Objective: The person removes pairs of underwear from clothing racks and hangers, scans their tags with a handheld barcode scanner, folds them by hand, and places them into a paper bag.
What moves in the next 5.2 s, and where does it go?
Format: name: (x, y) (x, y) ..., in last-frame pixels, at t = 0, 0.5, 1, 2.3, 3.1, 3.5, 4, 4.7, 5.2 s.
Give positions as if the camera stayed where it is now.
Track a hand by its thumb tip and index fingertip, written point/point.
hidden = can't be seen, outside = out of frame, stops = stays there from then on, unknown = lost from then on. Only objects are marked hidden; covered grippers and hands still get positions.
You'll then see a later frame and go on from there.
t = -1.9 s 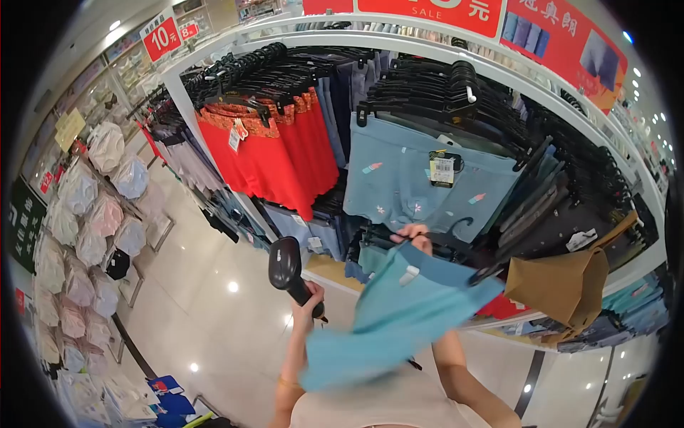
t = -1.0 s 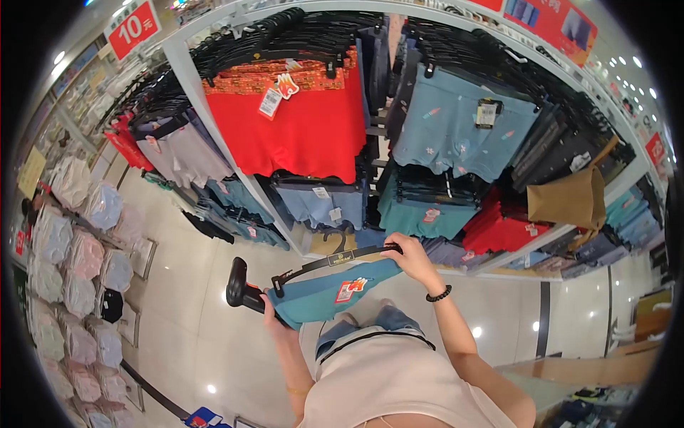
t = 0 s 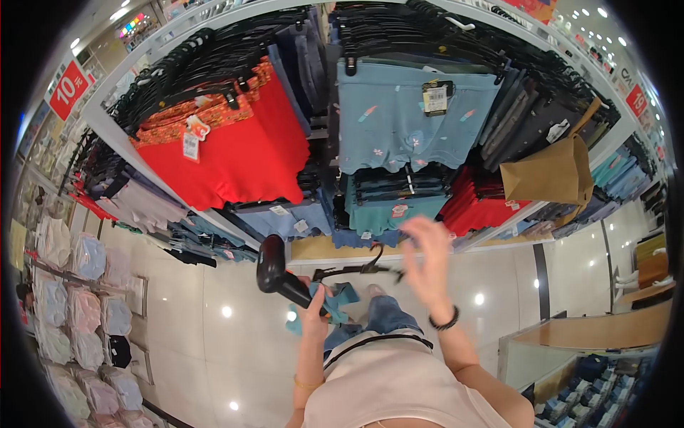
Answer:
teal boxer briefs: (329, 304) (388, 278) (406, 275) (356, 280) (353, 272) (345, 257) (386, 225) (393, 215) (440, 227)
black clip hanger: (363, 269) (426, 232) (427, 57) stops
black and orange barcode scanner: (277, 271) (330, 242) (345, 239) (226, 329) (323, 303) (347, 290) (391, 267) (490, 247) (521, 278)
left hand: (323, 288)/(308, 281) (377, 266)/(360, 260) (393, 256)/(377, 256) (265, 331)/(263, 334) (342, 333)/(331, 312) (363, 321)/(353, 304) (406, 295)/(392, 274) (482, 270)/(484, 245) (462, 267)/(476, 265)
right hand: (409, 246)/(407, 229) (398, 218)/(398, 216) (332, 42)/(350, 46) (343, 247)/(336, 247) (332, 262)/(332, 256) (351, 245)/(350, 242) (375, 223)/(373, 223) (376, 194)/(367, 191) (437, 212)/(435, 218)

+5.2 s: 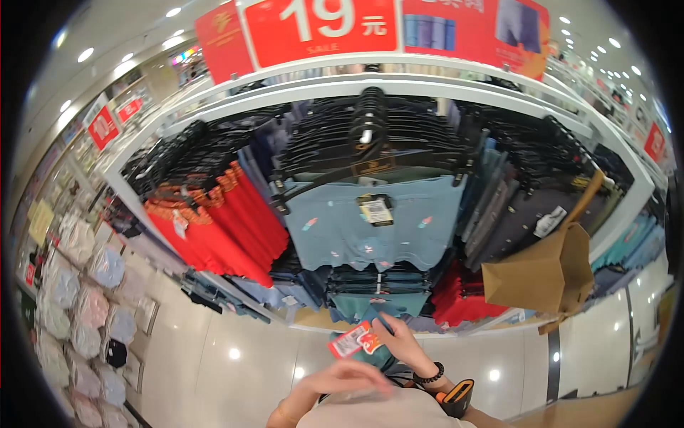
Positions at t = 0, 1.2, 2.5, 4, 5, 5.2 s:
teal boxer briefs: (374, 337) (312, 415) outside (586, 363) (587, 330) (586, 345)
black and orange barcode scanner: (456, 399) outside outside outside (608, 383) (613, 382)
left hand: (365, 384)/(383, 385) (279, 427)/(283, 420) outside (584, 383)/(587, 373) (610, 312)/(602, 310) (591, 308)/(584, 302)
right hand: (371, 324)/(373, 327) outside/(331, 426) outside (591, 382)/(608, 372) (586, 360)/(584, 362) (593, 368)/(592, 366)

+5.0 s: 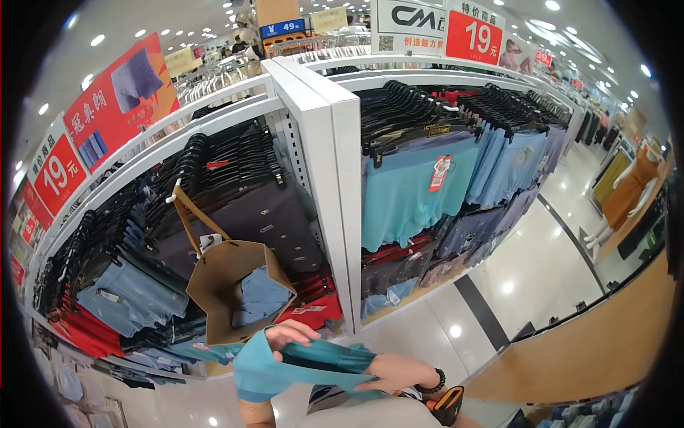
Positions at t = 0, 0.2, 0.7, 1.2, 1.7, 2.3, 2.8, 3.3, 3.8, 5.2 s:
teal boxer briefs: (299, 364) (328, 377) (378, 392) (320, 402) (290, 416) outside outside (275, 403) (244, 409) (208, 419)
black and orange barcode scanner: (447, 406) (472, 394) (483, 377) (433, 418) outside outside outside outside outside outside
left hand: (277, 354)/(306, 340) (267, 342)/(298, 324) (391, 408)/(377, 360) (358, 417)/(312, 384) (286, 417)/(271, 392) (202, 418)/(210, 406) (258, 417)/(253, 401) (261, 398)/(251, 384) (225, 384)/(228, 373) (214, 405)/(229, 409)
right hand: (357, 389)/(381, 382) (393, 391)/(412, 380) (398, 348)/(392, 337) (341, 398)/(326, 370) (299, 401)/(290, 365) (269, 419)/(274, 415) outside (257, 421)/(245, 391) outside/(286, 426) (292, 361)/(289, 375)

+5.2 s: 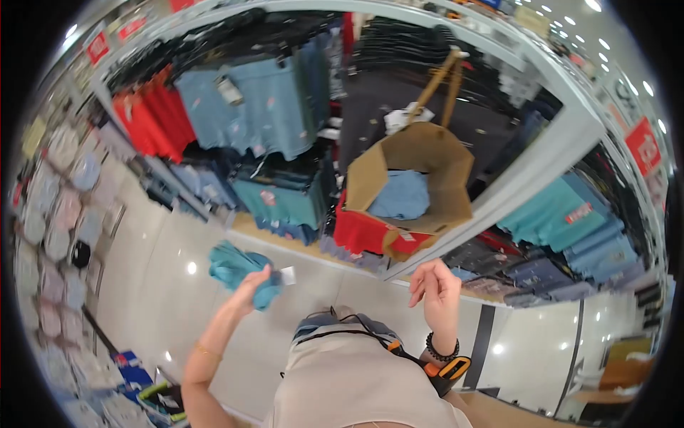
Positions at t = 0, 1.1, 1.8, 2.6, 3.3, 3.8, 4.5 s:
teal boxer briefs: (244, 274) (286, 334) (340, 298) (345, 293) (343, 317) (343, 294) (315, 281)
black and orange barcode scanner: (448, 373) (434, 361) (443, 360) (442, 366) stops
left hand: (264, 263)/(275, 276) (192, 372)/(200, 349) (273, 311)/(271, 288) (317, 279)/(324, 268) (343, 315)/(355, 292) (327, 292)/(325, 292) (276, 250)/(294, 248)
right hand: (429, 269)/(416, 280) (359, 350)/(361, 335) (374, 318)/(398, 311) (361, 343)/(361, 334) (337, 324)/(348, 300) (351, 309)/(363, 292) (353, 326)/(344, 310)

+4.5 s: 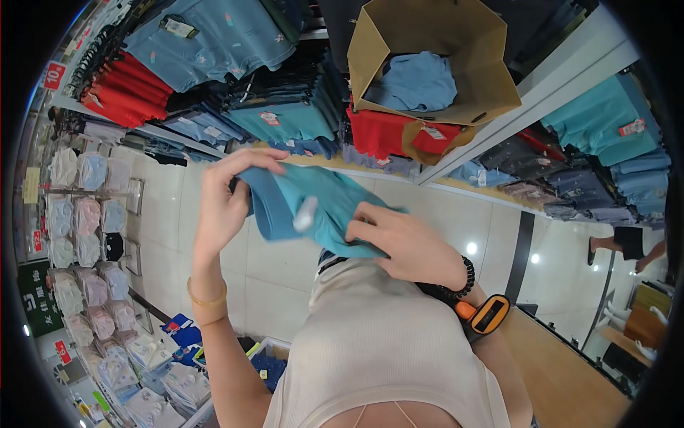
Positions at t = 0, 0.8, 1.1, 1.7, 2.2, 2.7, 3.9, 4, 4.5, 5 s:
teal boxer briefs: (315, 207) (350, 210) (326, 219) (363, 248) (376, 238) (364, 180) (419, 76) stops
black and orange barcode scanner: (484, 316) (487, 314) (487, 311) (492, 307) (501, 310) (507, 316) (516, 303) (522, 296) (357, 260) (278, 237)
left hand: (256, 179)/(275, 170) (321, 200)/(340, 165) (308, 216)/(318, 166) (342, 270)/(376, 208) (367, 240)/(381, 214) (316, 161)/(346, 142) (460, 167)/(475, 138) (460, 249)/(473, 235) (413, 248)/(413, 235) (274, 264)/(276, 247)
right hand: (374, 258)/(359, 240) (357, 243)/(362, 231) (360, 285)/(363, 258) (372, 264)/(372, 254) (400, 241)/(385, 228) (413, 204)/(423, 190) (492, 110)/(494, 79) (510, 112)/(512, 104) (302, 215)/(287, 221) (250, 230)/(251, 234)

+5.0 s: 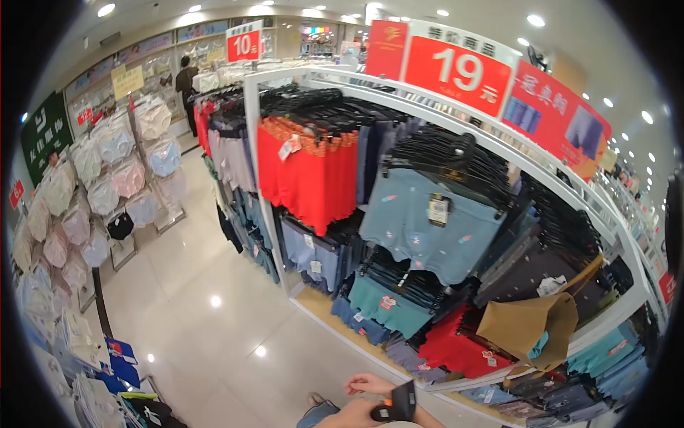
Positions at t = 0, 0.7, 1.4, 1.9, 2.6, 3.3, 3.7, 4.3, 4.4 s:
black and orange barcode scanner: (398, 404) (252, 330) (208, 266) (156, 227) (163, 177) (189, 148) (207, 133) (252, 115) (262, 113)
left hand: (387, 422)/(385, 410) (257, 337)/(252, 336) (203, 263)/(203, 267) (154, 235)/(157, 231) (163, 180)/(162, 182) (184, 148)/(189, 147) (202, 135)/(207, 135) (249, 112)/(254, 112) (258, 111)/(263, 112)
right hand: (351, 385)/(345, 387) (250, 313)/(250, 320) (211, 256)/(213, 265) (156, 212)/(159, 217) (188, 155)/(188, 156) (197, 144)/(197, 149) (215, 129)/(214, 132) (260, 116)/(257, 120) (267, 113)/(263, 117)

